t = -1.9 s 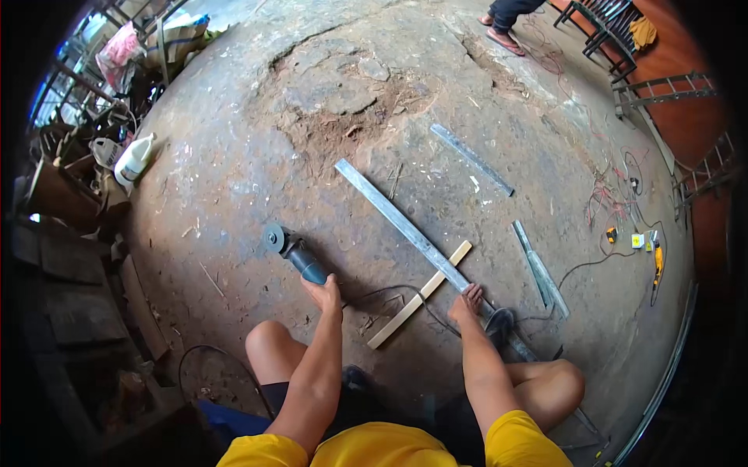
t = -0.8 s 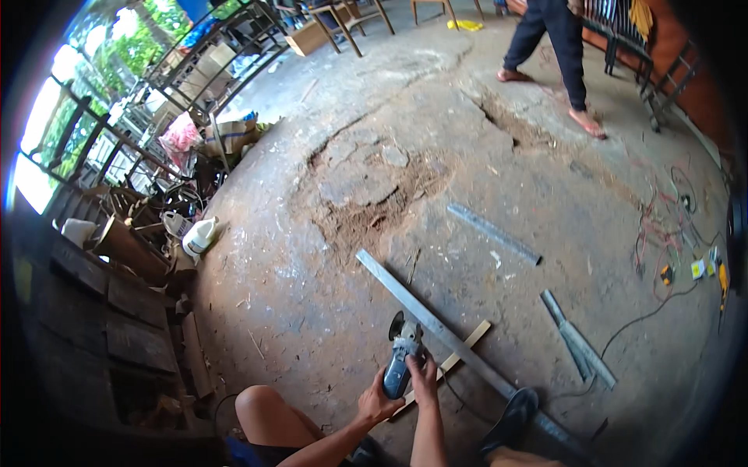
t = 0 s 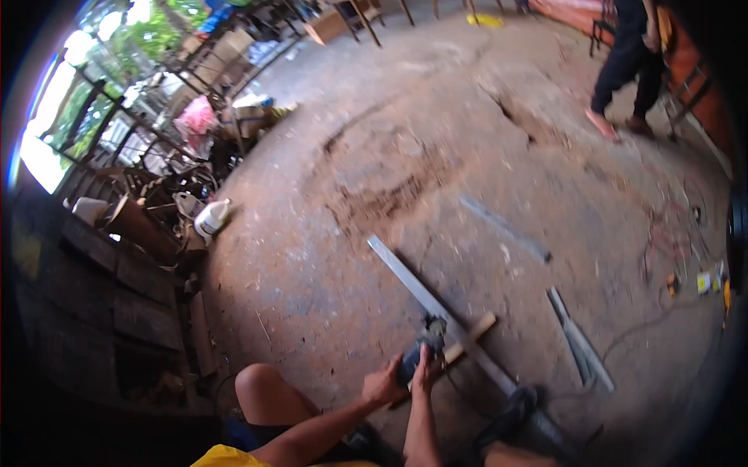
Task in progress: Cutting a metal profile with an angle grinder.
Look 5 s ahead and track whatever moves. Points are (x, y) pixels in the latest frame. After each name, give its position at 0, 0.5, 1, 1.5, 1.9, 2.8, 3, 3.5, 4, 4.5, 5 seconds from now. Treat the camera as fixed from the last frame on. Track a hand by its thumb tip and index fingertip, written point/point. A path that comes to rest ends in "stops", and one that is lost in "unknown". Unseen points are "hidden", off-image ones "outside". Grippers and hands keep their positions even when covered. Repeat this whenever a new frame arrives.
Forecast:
blue-green angle grinder: (422, 349) (422, 365) (420, 357) (418, 355) (418, 355) (418, 354) (420, 351) stops
left hand: (408, 388)/(398, 354) (401, 403)/(405, 364) (399, 394)/(403, 355) (397, 393)/(401, 355) (398, 393)/(402, 354) (400, 389)/(404, 350) (401, 388)/(404, 349) (402, 387)/(405, 349) (404, 384)/(408, 346) stops
right hand: (424, 345)/(437, 344) (442, 347)/(438, 363) (442, 342)/(442, 341) (443, 340)/(439, 340) (444, 340)/(442, 341) (437, 340)/(439, 344) (443, 336)/(450, 337) (444, 335)/(455, 335) (447, 333)/(458, 331) (448, 331)/(448, 331) (449, 331)/(451, 332)

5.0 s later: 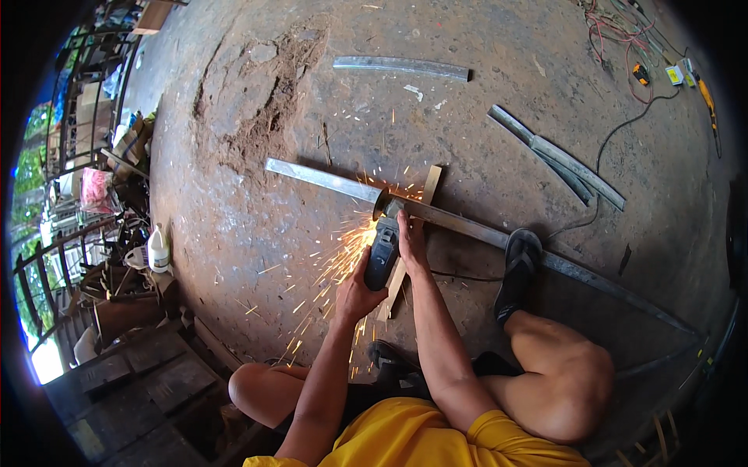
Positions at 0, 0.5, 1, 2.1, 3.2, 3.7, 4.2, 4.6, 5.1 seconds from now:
blue-green angle grinder: (385, 242) (384, 240) (387, 238) (404, 229) (297, 275) (295, 276) (292, 272) stops
long metal profile: (470, 228) (470, 228) (470, 228) (470, 228) (470, 228) (378, 202) (452, 224) (492, 261) (492, 261)
short shiny metal channel: hidden hidden hidden hidden hidden hidden (357, 136) (399, 250) (447, 107)
left hand: (384, 290)/(364, 247) (384, 289)/(364, 246) (386, 286)/(367, 243) (403, 282)/(385, 249) (328, 280)/(312, 294) (328, 283)/(306, 298) (325, 278)/(301, 294) (325, 282)/(299, 297) (322, 282)/(294, 292)
right hand: (402, 211)/(409, 208) (401, 209)/(402, 214) (404, 208)/(404, 215) (402, 235)/(410, 215) (425, 291)/(426, 283) (365, 205)/(356, 181) (362, 173)/(367, 150) (395, 239)/(385, 239) (466, 150)/(466, 122)

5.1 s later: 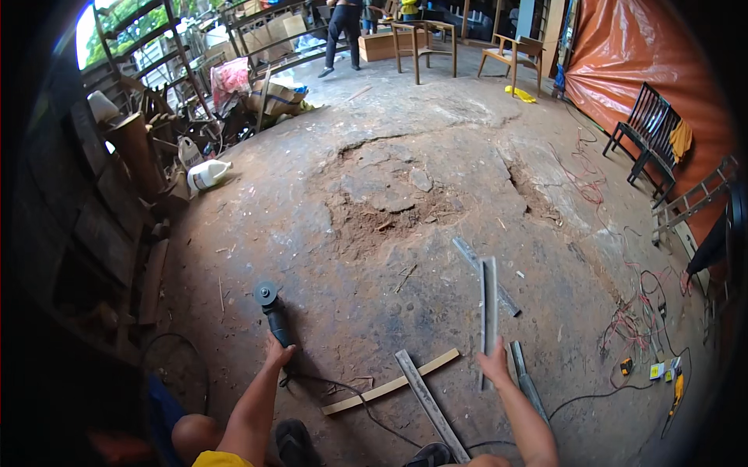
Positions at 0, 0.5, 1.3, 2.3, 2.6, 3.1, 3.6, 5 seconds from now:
long metal profile: (439, 420) (439, 420) (439, 420) (451, 420) (441, 409) (434, 411) (452, 447) (445, 434)
short shiny metal channel: (487, 321) (514, 355) (544, 349) stops
left hand: (294, 348)/(265, 330) (287, 347)/(263, 327) (291, 346)/(282, 324) (371, 397)/(377, 390) (372, 393)/(376, 388) (383, 398)/(395, 386) (410, 400)/(417, 394) (425, 419)/(424, 407)
right hand: (479, 354)/(493, 338) (505, 387)/(522, 378) outside (456, 435)/(463, 440) (448, 420)/(456, 428) (430, 413)/(438, 419) (425, 425)/(442, 413) outside

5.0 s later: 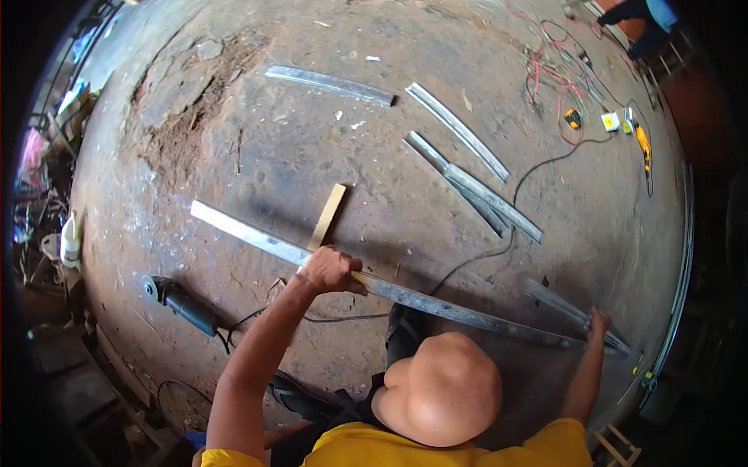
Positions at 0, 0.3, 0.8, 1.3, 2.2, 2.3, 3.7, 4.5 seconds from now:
long metal profile: (392, 292) (399, 284) (360, 269) stops
short grey metal channel: (496, 202) (496, 202) (480, 187) (378, 111) (253, 212) (253, 212) (250, 209) (255, 206)
short dark metal channel: (577, 315) (545, 305) stops
left hand: (361, 285)/(352, 271) (348, 272)/(350, 256) (339, 259)/(338, 239) (327, 216)/(321, 199) (274, 221)/(264, 215) (273, 220)/(263, 214) (217, 198)/(220, 187) (223, 201)/(223, 188)
right hand: (592, 307)/(591, 310) (537, 241)/(541, 231) (509, 218)/(511, 197) (427, 156)/(424, 124) (290, 231)/(287, 207) (289, 231)/(286, 207) (284, 231)/(287, 214) (286, 229)/(290, 213)

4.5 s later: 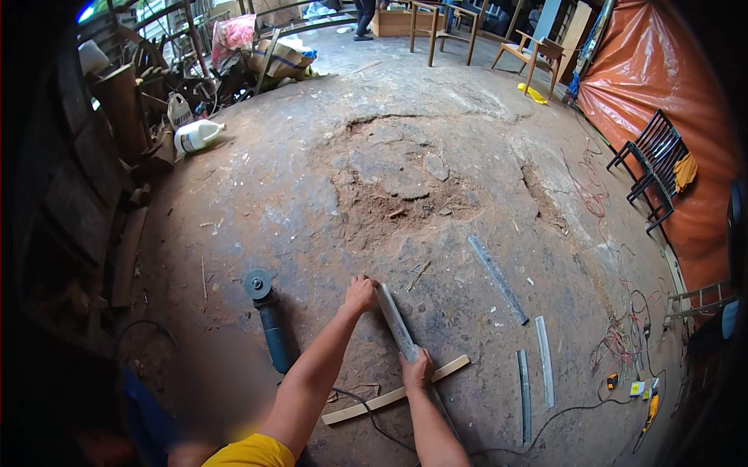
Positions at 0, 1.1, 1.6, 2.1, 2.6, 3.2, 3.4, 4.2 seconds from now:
short grey metal channel: (397, 323) (383, 326) (384, 330) stops
right hand: (401, 355)/(412, 348) (383, 349)/(398, 340) (382, 351)/(394, 346) (383, 355)/(398, 345) (378, 353)/(395, 343) (403, 365)/(412, 362) (384, 361)/(399, 350) (382, 357)/(396, 347)

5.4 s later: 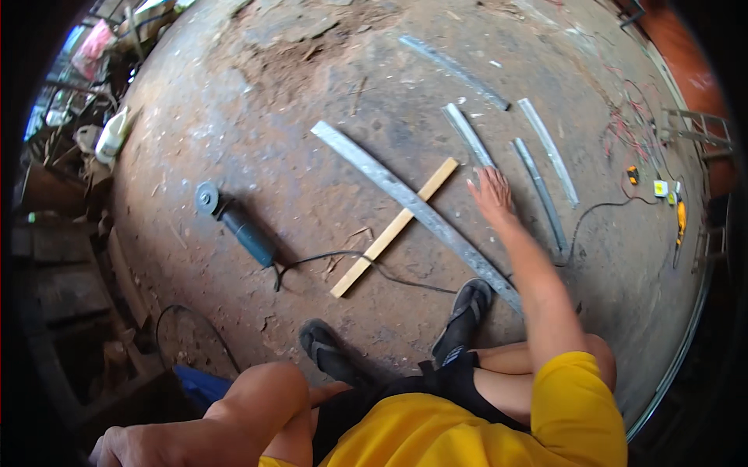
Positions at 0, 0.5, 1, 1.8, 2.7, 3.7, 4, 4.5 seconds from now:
blue-green angle grinder: (237, 225) (237, 225) (237, 225) (231, 205) (334, 195) (340, 226) (354, 228) (354, 221)
long metal profile: (446, 233) (457, 225) (413, 205) (433, 216) (446, 227) stops
short grey metal channel: (477, 147) (481, 166) stops
right hand: (469, 187)/(482, 175) (464, 246)/(471, 227) (423, 215)/(429, 199) (428, 206)/(429, 206) (349, 202)/(347, 205) (366, 241)/(360, 242) (351, 224)/(366, 221) (365, 213)/(360, 219)

